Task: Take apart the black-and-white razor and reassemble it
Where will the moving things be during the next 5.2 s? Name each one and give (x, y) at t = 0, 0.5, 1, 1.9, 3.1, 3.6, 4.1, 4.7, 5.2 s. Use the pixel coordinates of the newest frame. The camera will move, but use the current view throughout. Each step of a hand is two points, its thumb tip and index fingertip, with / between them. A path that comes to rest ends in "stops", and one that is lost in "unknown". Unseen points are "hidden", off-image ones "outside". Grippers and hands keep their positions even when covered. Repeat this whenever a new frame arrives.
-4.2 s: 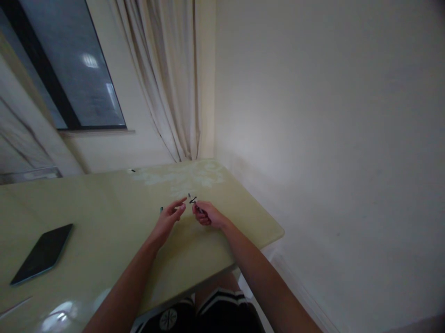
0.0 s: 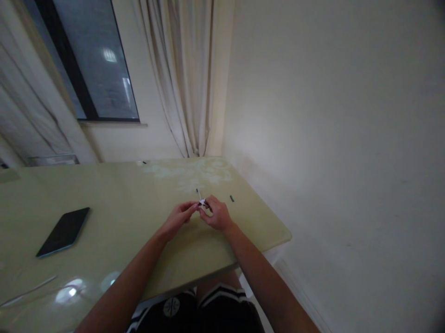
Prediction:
black-and-white razor handle: (207, 205) (205, 207) (204, 208) (205, 209) (238, 188) (240, 196) stops
razor blade cartridge: (232, 198) (232, 198) (232, 198) (232, 198) (232, 198) (232, 198) (232, 198) (208, 204) (188, 201)
razor blade cartridge: (198, 204) (197, 203) (197, 205) (198, 206) (231, 181) (235, 188) stops
white toothbrush with dark bristles: (200, 197) (200, 197) (200, 197) (200, 197) (200, 197) (204, 198) (242, 199) (233, 198) (202, 206)
left hand: (198, 205)/(200, 207) (197, 206)/(199, 199) (198, 209)/(201, 201) (202, 211)/(202, 205) (199, 201)/(194, 208) (206, 202)/(203, 208) (229, 195)/(228, 197) (210, 207)/(205, 202) (193, 206)/(188, 199)
right hand: (201, 208)/(202, 206) (200, 210)/(201, 212) (200, 211)/(197, 210) (200, 211)/(196, 209) (234, 189)/(233, 191) (238, 195)/(238, 198) (244, 186)/(239, 194) (228, 189)/(226, 201) (192, 201)/(193, 206)

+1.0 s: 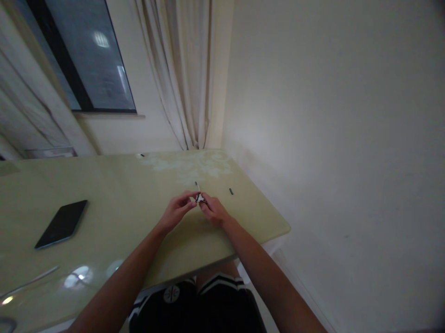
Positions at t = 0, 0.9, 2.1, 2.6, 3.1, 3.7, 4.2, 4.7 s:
black-and-white razor handle: (203, 201) (204, 202) (237, 181) (239, 189) stops
razor blade cartridge: (231, 191) (231, 191) (231, 191) (231, 191) (231, 191) (207, 197) (187, 194) (196, 201)
razor blade cartridge: (196, 198) (197, 199) (230, 174) (235, 181) stops
white toothbrush with dark bristles: (198, 190) (198, 190) (198, 190) (204, 191) (243, 192) (233, 191) (199, 199) (206, 198)
left hand: (197, 202)/(200, 194) (200, 204)/(200, 198) (198, 193)/(193, 200) (205, 195)/(203, 201) (229, 187)/(228, 189) (209, 200)/(204, 195) (191, 198)/(187, 192) (197, 203)/(195, 199)
right hand: (199, 203)/(196, 203) (199, 204)/(195, 202) (234, 182)/(233, 184) (237, 188)/(238, 191) (244, 179)/(238, 187) (227, 182)/(225, 193) (191, 193)/(192, 199) (197, 195)/(201, 197)

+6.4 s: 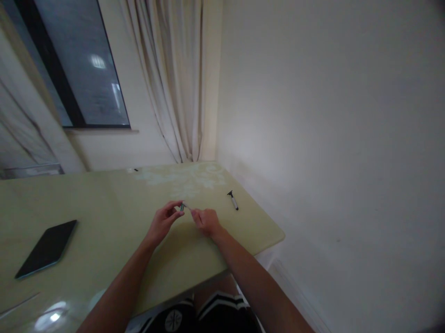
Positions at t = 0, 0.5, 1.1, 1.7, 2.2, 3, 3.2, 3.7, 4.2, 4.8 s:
white toothbrush with dark bristles: (196, 214) (196, 211) (197, 211) (195, 216) (195, 215) (195, 212) (194, 215) (194, 216) (194, 213) (216, 200)
right hand: (189, 212)/(191, 220) (191, 212)/(195, 218) (192, 210)/(196, 216) (191, 212)/(196, 217) (190, 211)/(195, 217) (190, 210)/(194, 216) (189, 211)/(193, 216) (189, 210)/(194, 216) (189, 210)/(194, 216) (212, 196)/(213, 203)

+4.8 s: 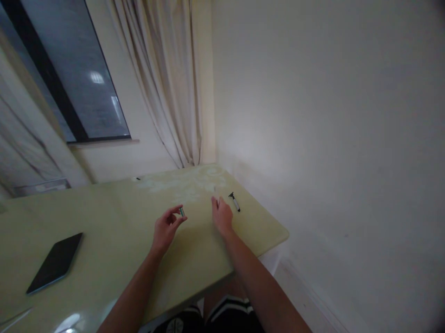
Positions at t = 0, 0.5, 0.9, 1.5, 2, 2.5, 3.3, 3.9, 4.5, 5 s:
black-and-white razor handle: (236, 203) (235, 201) (220, 205) (221, 209) (221, 209) (221, 209) (220, 203) (221, 205) (177, 209) (173, 217)
razor blade cartridge: (181, 212) (192, 223) (190, 219) (186, 215) (208, 205) (208, 209) (178, 220) (178, 221) (158, 219) (157, 219)
razor blade cartridge: (231, 194) (230, 194) (216, 198) (216, 198) (216, 198) (216, 198) (217, 198) (217, 198) (174, 203) (169, 206)
white toothbrush with dark bristles: (218, 203) (239, 200) (225, 202) (201, 217) (234, 201) (234, 203) stops
left hand: (186, 216)/(183, 207) (194, 228)/(193, 219) (191, 223)/(190, 215) (188, 218)/(187, 210) (210, 208)/(209, 204) (210, 212)/(208, 205) (179, 223)/(178, 219) (179, 223)/(179, 220) (157, 221)/(158, 218) (157, 221)/(157, 218)
right hand: (213, 199)/(215, 206) (235, 202)/(235, 201) (219, 204)/(221, 205) (197, 212)/(201, 217) (232, 199)/(231, 200) (232, 200)/(231, 199) (217, 208)/(217, 204) (221, 209)/(219, 204) (179, 213)/(177, 208) (207, 202)/(206, 199)

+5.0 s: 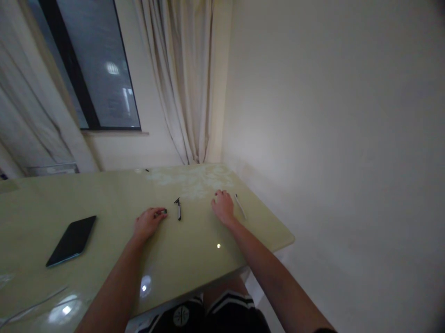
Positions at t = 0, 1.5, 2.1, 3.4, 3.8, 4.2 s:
black-and-white razor handle: (179, 211) (201, 206) (195, 210) (236, 197) (235, 197) (221, 198)
razor blade cartridge: (177, 200) (198, 192) (187, 206) (225, 202) stops
white toothbrush with dark bristles: (241, 206) (191, 205) stops
left hand: (165, 213)/(165, 210) (197, 213)/(194, 218) (189, 210)/(189, 201) (225, 208)/(223, 200) (205, 208)/(203, 199) (165, 213)/(161, 210)
right hand: (214, 200)/(213, 196) (197, 204)/(196, 207) (193, 210)/(190, 216) (241, 190)/(233, 199) (240, 190)/(231, 199) (223, 193)/(218, 203)

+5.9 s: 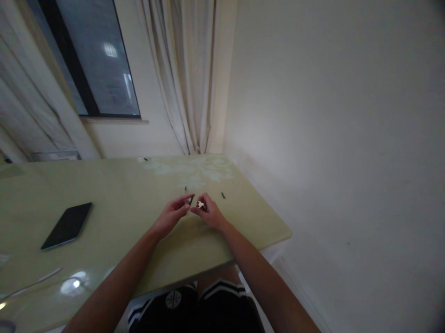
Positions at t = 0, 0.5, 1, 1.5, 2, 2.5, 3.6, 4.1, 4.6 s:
left hand: (191, 205)/(193, 195) (194, 209)/(197, 199) (194, 209)/(197, 199) (194, 209)/(196, 197) (195, 209)/(197, 198) (195, 210)/(198, 199) (197, 212)/(198, 202) (193, 204)/(194, 196) (190, 201)/(190, 195)

